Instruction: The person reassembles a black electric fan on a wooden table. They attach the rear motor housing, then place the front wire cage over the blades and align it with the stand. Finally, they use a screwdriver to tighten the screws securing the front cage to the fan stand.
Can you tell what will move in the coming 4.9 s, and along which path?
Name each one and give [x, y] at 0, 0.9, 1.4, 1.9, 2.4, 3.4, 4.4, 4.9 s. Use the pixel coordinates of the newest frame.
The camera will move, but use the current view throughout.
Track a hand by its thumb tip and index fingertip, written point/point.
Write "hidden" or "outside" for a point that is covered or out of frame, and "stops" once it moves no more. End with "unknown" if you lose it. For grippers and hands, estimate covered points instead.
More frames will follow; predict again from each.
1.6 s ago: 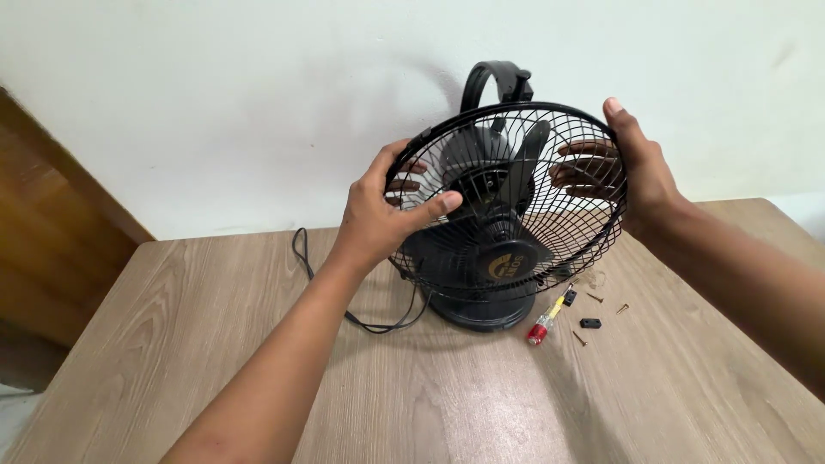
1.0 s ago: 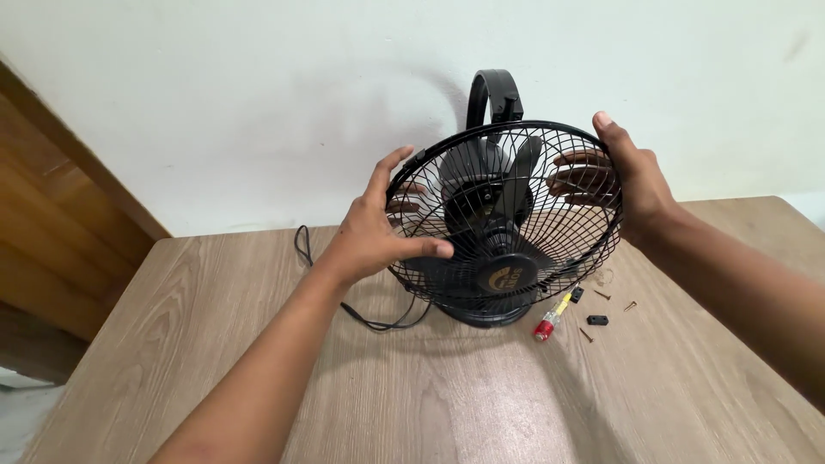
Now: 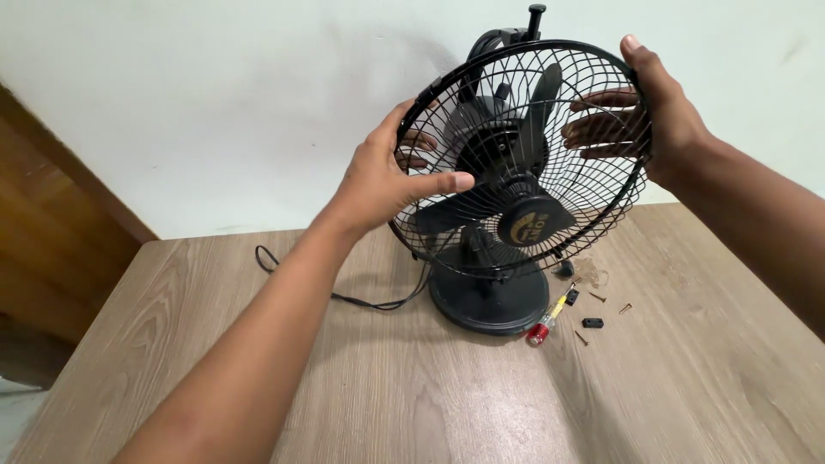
black electric table fan: [509, 178] [519, 201] [510, 206] [505, 216] [501, 216] [511, 209] [473, 270] [457, 281]
left hand: [471, 188]/[428, 102] [495, 221]/[445, 131] [476, 227]/[434, 143] [467, 240]/[432, 157] [421, 303]/[413, 278] [451, 241]/[447, 231] [432, 333]/[430, 309] [439, 349]/[433, 318]
right hand: [635, 44]/[584, 102] [648, 71]/[596, 115] [628, 86]/[581, 123] [618, 110]/[573, 152] [619, 108]/[574, 152] [649, 92]/[589, 136] [572, 118]/[563, 147] [540, 141]/[514, 211]

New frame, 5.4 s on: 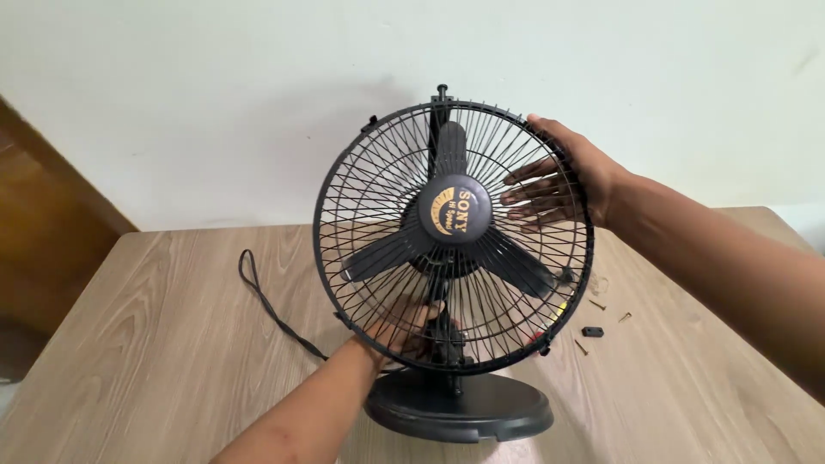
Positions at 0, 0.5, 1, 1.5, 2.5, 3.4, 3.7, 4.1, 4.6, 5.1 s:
black electric table fan: [452, 255] [474, 261] [470, 301] [452, 306] [452, 308] [448, 307] [447, 304] [449, 305] [456, 306] [458, 308]
small black plastic clamp: [592, 331] [592, 331] [592, 331] [592, 331] [592, 331] [592, 331] [592, 331] [593, 313] [468, 136] [434, 164]
left hand: [439, 328]/[434, 294] [319, 171]/[369, 199] [390, 170]/[407, 203] [427, 172]/[456, 158] [425, 171]/[437, 163] [427, 186]/[393, 189] [423, 184]/[403, 188] [426, 185]/[403, 189] [430, 181]/[406, 179] [426, 190]/[409, 180]
right hand: [537, 117]/[509, 183] [562, 134]/[536, 195] [543, 184]/[529, 240] [529, 183]/[513, 243] [527, 186]/[511, 243] [534, 176]/[507, 246] [570, 238]/[572, 257] [594, 323]/[589, 308] [481, 155]/[472, 139] [450, 165]/[444, 156]

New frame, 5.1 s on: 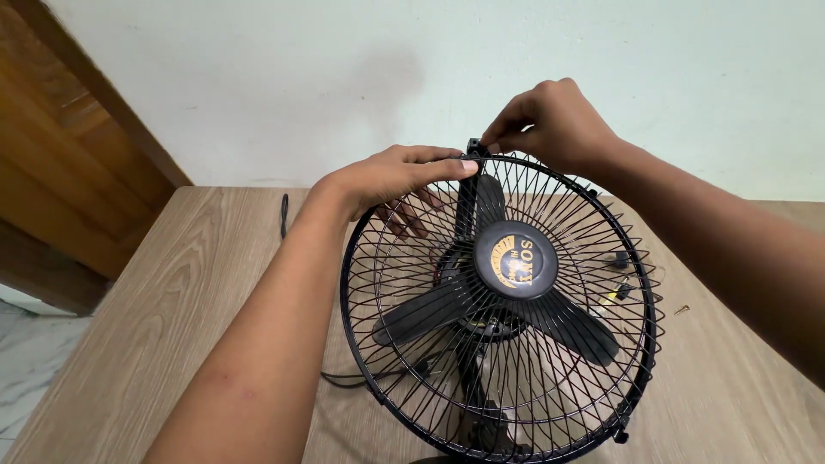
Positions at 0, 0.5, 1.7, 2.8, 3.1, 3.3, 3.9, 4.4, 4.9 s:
left hand: [469, 178]/[449, 161] [478, 172]/[465, 137] [475, 173]/[469, 147] [480, 172]/[469, 143] [480, 176]/[468, 145] [479, 177]/[468, 147] [477, 178]/[460, 150] [482, 177]/[468, 140] [477, 175]/[464, 142]
right hand: [497, 146]/[490, 135] [497, 142]/[487, 138] [634, 323]/[632, 322] [497, 130]/[496, 120] [491, 137]/[489, 127] [494, 141]/[489, 131] [482, 141]/[498, 133] [501, 114]/[519, 118] [610, 310]/[588, 281]

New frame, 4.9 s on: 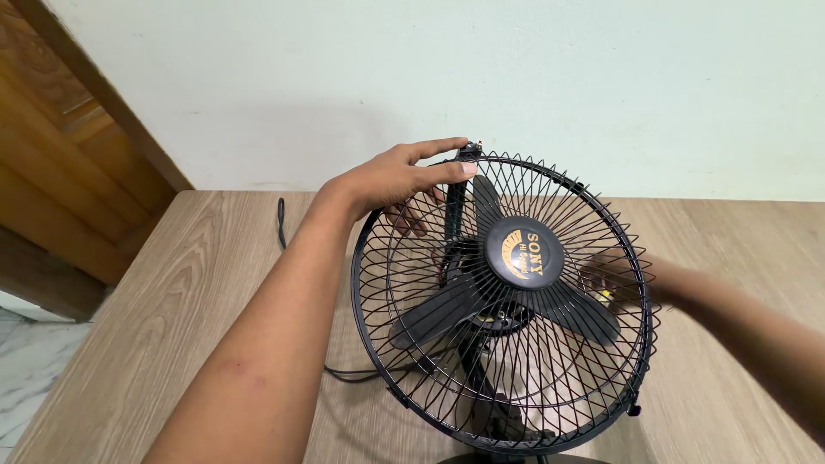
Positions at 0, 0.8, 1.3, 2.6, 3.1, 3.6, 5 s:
red and yellow screwdriver: [601, 299] [624, 120] [530, 94] [501, 94] [503, 95] [502, 93] [496, 106]
right hand: [608, 310]/[586, 281] [639, 112]/[687, 80] [539, 88]/[582, 46] [506, 66]/[519, 42] [501, 71]/[507, 52] [513, 75]/[518, 46] [510, 95]/[519, 74]

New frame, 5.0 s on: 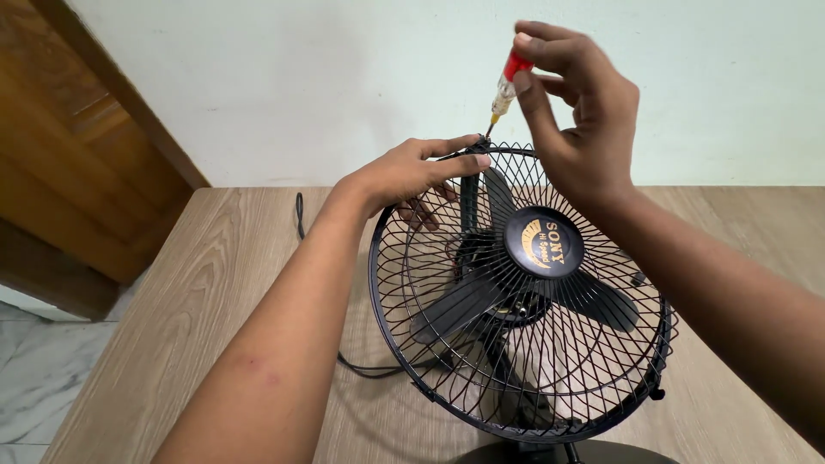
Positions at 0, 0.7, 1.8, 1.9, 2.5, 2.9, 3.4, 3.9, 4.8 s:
black electric table fan: [522, 294] [525, 295] [522, 292] [523, 292] [518, 294] [515, 291] [516, 293] [526, 315] [528, 306]
red and yellow screwdriver: [505, 93] [510, 96] [508, 95] [505, 95] [508, 79] [566, 131] [576, 140] [588, 160] [547, 94]
small black plastic clamp: [480, 146] [482, 146] [479, 144] [480, 146] [476, 146] [471, 143] [474, 147] [487, 163] [488, 162]
brass-colored screw: [486, 140] [489, 141] [486, 139] [486, 142] [483, 139] [478, 139] [480, 143] [495, 156] [492, 144]
left hand: [489, 165]/[474, 141] [496, 167]/[480, 141] [490, 166]/[474, 141] [490, 165]/[473, 142] [489, 167]/[473, 142] [482, 165]/[467, 141] [481, 172]/[470, 151] [494, 190]/[484, 166] [498, 187]/[479, 164]
right hand: [517, 83]/[526, 60] [513, 85]/[529, 54] [505, 85]/[521, 47] [495, 81]/[515, 46] [505, 58]/[546, 27] [536, 132]/[564, 147] [545, 146]/[573, 172] [560, 167]/[584, 185] [538, 98]/[584, 47]

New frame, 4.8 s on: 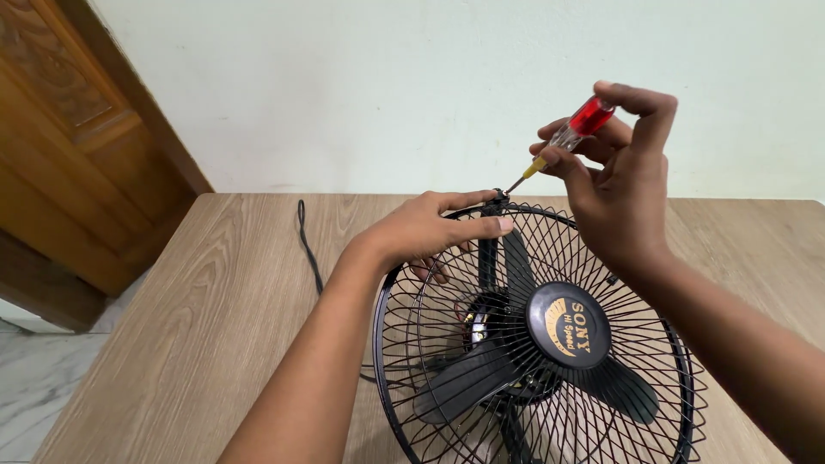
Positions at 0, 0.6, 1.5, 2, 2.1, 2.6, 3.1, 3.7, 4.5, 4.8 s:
red and yellow screwdriver: [562, 143] [523, 151] [528, 147] [539, 140] [542, 143] [536, 146] stops
right hand: [552, 145]/[603, 102] [524, 148]/[537, 108] [511, 139]/[545, 104] [543, 142]/[541, 95] [547, 145]/[546, 98] [520, 144]/[545, 104] [533, 152]/[530, 123] [523, 158]/[539, 122] [534, 149]/[535, 113] [531, 157]/[546, 119]

